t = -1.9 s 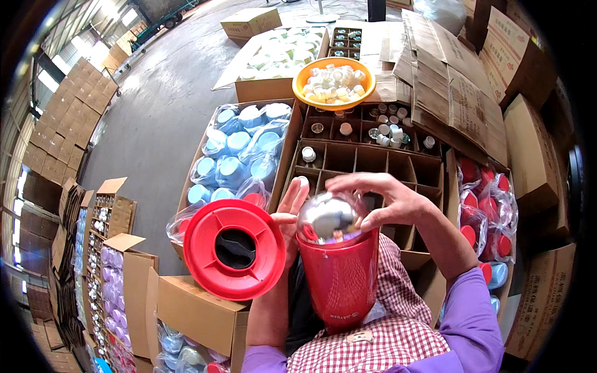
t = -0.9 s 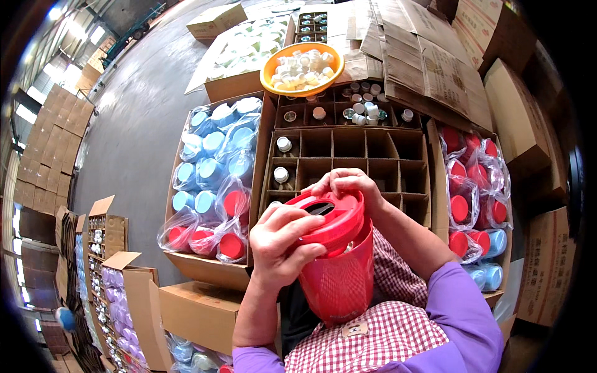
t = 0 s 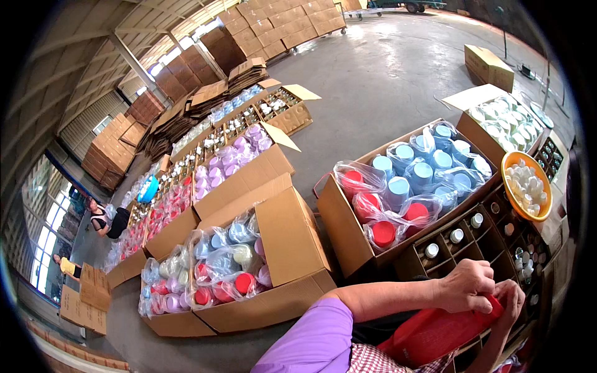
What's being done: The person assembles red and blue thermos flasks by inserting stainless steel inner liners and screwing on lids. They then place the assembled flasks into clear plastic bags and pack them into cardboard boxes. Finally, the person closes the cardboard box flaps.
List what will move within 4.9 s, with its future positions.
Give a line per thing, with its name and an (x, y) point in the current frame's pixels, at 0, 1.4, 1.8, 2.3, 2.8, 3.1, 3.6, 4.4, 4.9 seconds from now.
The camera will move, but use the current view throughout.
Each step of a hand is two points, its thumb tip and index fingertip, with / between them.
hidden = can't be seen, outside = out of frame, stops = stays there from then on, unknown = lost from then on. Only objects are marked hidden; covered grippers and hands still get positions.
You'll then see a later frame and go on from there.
red thermos flask body: (437, 333) (476, 318) (474, 314) (466, 328) (500, 320) (484, 313) (460, 312) (423, 319) (428, 321)
red round screw-on lid: (491, 304) (478, 291) (478, 288) (471, 287) (483, 298) (484, 288) (477, 297) (470, 298) (478, 300)
left hand: (484, 313)/(482, 295) (463, 292)/(471, 291) (458, 290)/(470, 284) (473, 315)/(476, 298) (463, 301)/(473, 294) (471, 295)/(476, 290) (471, 255)/(477, 284) (462, 287)/(460, 287) (476, 295)/(472, 289)
right hand: (513, 285)/(497, 302) (537, 248)/(531, 276) (541, 256)/(525, 274) (492, 285)/(479, 298) (525, 272)/(516, 297) (538, 268)/(521, 273) (522, 241)/(513, 266) (505, 303)/(486, 296) (515, 296)/(495, 280)

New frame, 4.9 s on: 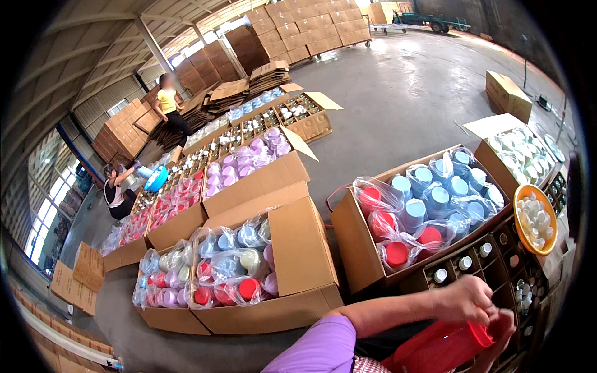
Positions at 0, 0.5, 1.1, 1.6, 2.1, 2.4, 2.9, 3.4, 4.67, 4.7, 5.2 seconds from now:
red thermos flask body: (437, 347) (433, 352) (430, 349) (427, 359) (423, 363) (420, 359) (425, 361) (413, 361) outside outside (454, 354)
red round screw-on lid: (479, 328) (479, 311) (476, 331) (466, 354) outside (453, 363) (461, 359) outside outside (478, 368) (493, 327)
clear plastic bag: hidden hidden hidden hidden hidden hidden hidden hidden (475, 256) (475, 251) (483, 277)
left hand: (480, 324)/(476, 318) (485, 345)/(484, 337) (471, 327)/(469, 323) (468, 334)/(463, 338) (466, 333)/(460, 333) (458, 329)/(454, 327) (459, 315)/(450, 322) (458, 332)/(451, 332) (458, 332)/(452, 337) (455, 327)/(452, 333) (450, 287)/(457, 272)
right hand: (513, 327)/(496, 311) (512, 317)/(493, 319) (502, 323)/(484, 329) (473, 356)/(477, 343) (465, 369)/(466, 360) (472, 358)/(469, 351) (474, 348)/(474, 339) outside/(438, 367) (530, 276)/(528, 273) (529, 276)/(527, 274) (516, 287)/(515, 284)

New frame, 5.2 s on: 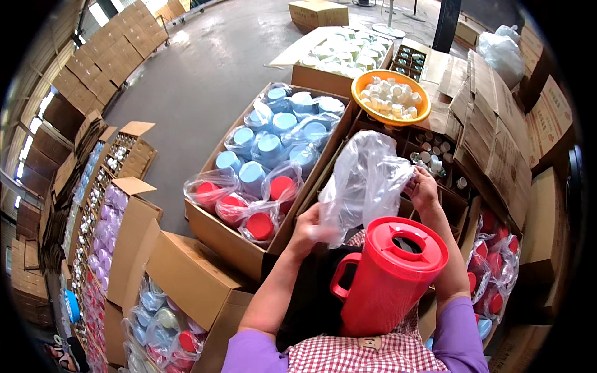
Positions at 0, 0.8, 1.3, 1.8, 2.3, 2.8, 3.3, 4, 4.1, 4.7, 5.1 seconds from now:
red thermos flask body: (384, 289) (384, 289) (364, 279) (381, 271) (475, 280) (490, 308) (478, 284) (487, 269) (487, 269) hidden hidden
red round screw-on lid: (407, 245) (407, 245) (365, 229) (368, 203) (483, 214) hidden hidden hidden hidden hidden hidden
clear plastic bag: (364, 185) (347, 206) (369, 250) (380, 256) (474, 262) (486, 305) (476, 286) hidden hidden hidden hidden
blue thermos flask body: (253, 178) (253, 178) (253, 178) (253, 178) (253, 178) (253, 178) (253, 178) (258, 177) (260, 180) (259, 170) (338, 260)
clear plastic bag: hidden hidden hidden hidden hidden hidden (267, 183) (256, 172) (258, 173) (251, 150) (334, 280)
left hand: (330, 223)/(328, 202) (318, 212)/(320, 208) (312, 281)/(324, 274) (366, 260)/(374, 250) (455, 286)/(457, 283) (433, 276)/(438, 270) (343, 230)/(347, 225) (253, 168)/(247, 161) (258, 168)/(252, 164) (225, 124)/(229, 125) (264, 363)/(293, 345)
right hand: (414, 166)/(410, 165) (417, 211)/(412, 214) (365, 346)/(367, 340) (381, 347)/(382, 342) (445, 299)/(452, 298) (474, 316)/(479, 322) (460, 294)/(458, 296) (466, 289)/(467, 285) (457, 276)/(456, 274) (398, 213)/(392, 212) (369, 230)/(344, 223)

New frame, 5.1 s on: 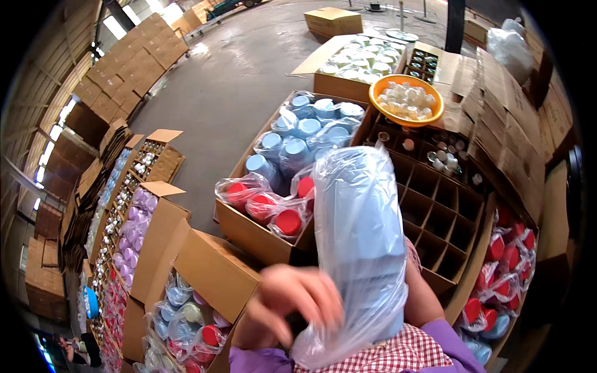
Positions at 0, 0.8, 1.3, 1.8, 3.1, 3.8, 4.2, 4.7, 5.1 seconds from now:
blue thermos flask body: (360, 242) (368, 294) (385, 288) (370, 288) (337, 265) (337, 265) (337, 265) (337, 265) (361, 280)
blue round screw-on lid: (354, 168) (372, 247) (400, 234) (376, 236) (276, 194) (247, 217) (271, 209) (305, 180) (363, 219)
shiny silver inner liner: (344, 211) (344, 211) (344, 211) hidden (338, 207) (338, 196) (356, 239) (369, 248) hidden
clear plastic bag: (356, 256) (458, 177) (390, 330) (388, 308) stops
left hand: (293, 320)/(320, 302) (374, 216)/(394, 217) (379, 235)/(390, 237) (355, 189)/(376, 190) (274, 197)/(287, 193) (277, 185)/(309, 175) (295, 212)/(324, 208) (283, 194)/(277, 176) (366, 252)/(364, 225)
right hand: (389, 220)/(366, 215) (556, 167)/(550, 158) (388, 340)/(383, 331) (374, 261)/(368, 242) (342, 207)/(338, 199) (372, 197)/(347, 151) (356, 249)/(340, 218) (383, 245)/(366, 225) (386, 196)/(380, 207)

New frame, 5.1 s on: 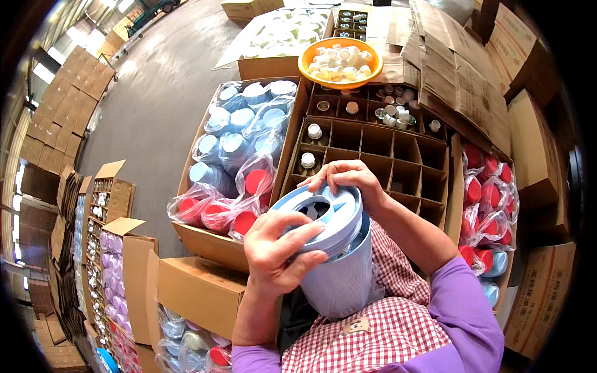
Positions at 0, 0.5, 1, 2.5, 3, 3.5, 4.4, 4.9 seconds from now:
blue thermos flask body: (336, 275) (333, 274) (342, 272) (335, 273) (351, 294) (363, 324) (316, 323) (322, 308)
blue round screw-on lid: (315, 214) (318, 219) (333, 210) (324, 218) (348, 264) (343, 343) (324, 325) (274, 308)
left hand: (328, 257)/(318, 224) (302, 261)/(307, 232) (345, 238)/(336, 218) (317, 253)/(321, 233) (344, 216)/(366, 222) (365, 245)/(379, 250) (305, 270)/(313, 266) (285, 287)/(291, 280)
right hand: (337, 178)/(333, 192) (355, 191)/(345, 196) (376, 166)/(324, 174) (368, 203)/(350, 214) (358, 258)/(340, 263) (349, 334)/(348, 326) (335, 295)/(335, 285) (345, 246)/(347, 230)

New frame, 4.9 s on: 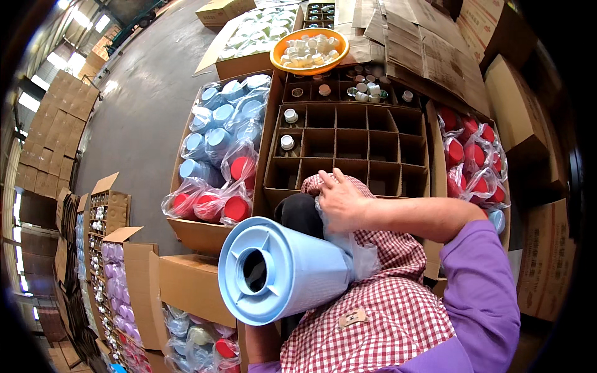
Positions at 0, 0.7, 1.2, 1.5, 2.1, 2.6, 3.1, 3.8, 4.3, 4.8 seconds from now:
blue thermos flask body: (306, 270) (315, 221) (315, 221) (315, 221) (315, 221) (300, 224) (198, 175) (209, 175) (213, 174) (189, 160)
blue round screw-on lid: (255, 270) (295, 167) (295, 167) (295, 167) (295, 167) (262, 189) hidden hidden hidden hidden
clear plastic bag: (353, 244) (233, 175) (232, 170) (244, 171) (304, 165) (291, 209) (207, 181) (216, 185) (216, 183) (187, 156)
blue thermos flask in a clear bag: (196, 173) (196, 173) (196, 173) (196, 173) (196, 173) (196, 173) (196, 173) (196, 173) (190, 167) (205, 192)
left hand: (267, 253)/(272, 246) (266, 196)/(244, 178) (253, 160)/(235, 145) (252, 167)/(236, 149) (275, 252)/(285, 243) (282, 223)/(289, 218) (222, 170)/(227, 166) (176, 189)/(177, 187) (164, 179)/(164, 180) (127, 235)/(159, 247)
right hand: (323, 211)/(322, 195) (280, 129)/(270, 113) (269, 131)/(254, 117) (282, 130)/(279, 128) (384, 246)/(384, 247) (385, 268)/(382, 264) (211, 179)/(207, 176) (227, 178)/(225, 177) (227, 176)/(223, 173) (223, 168)/(212, 193)

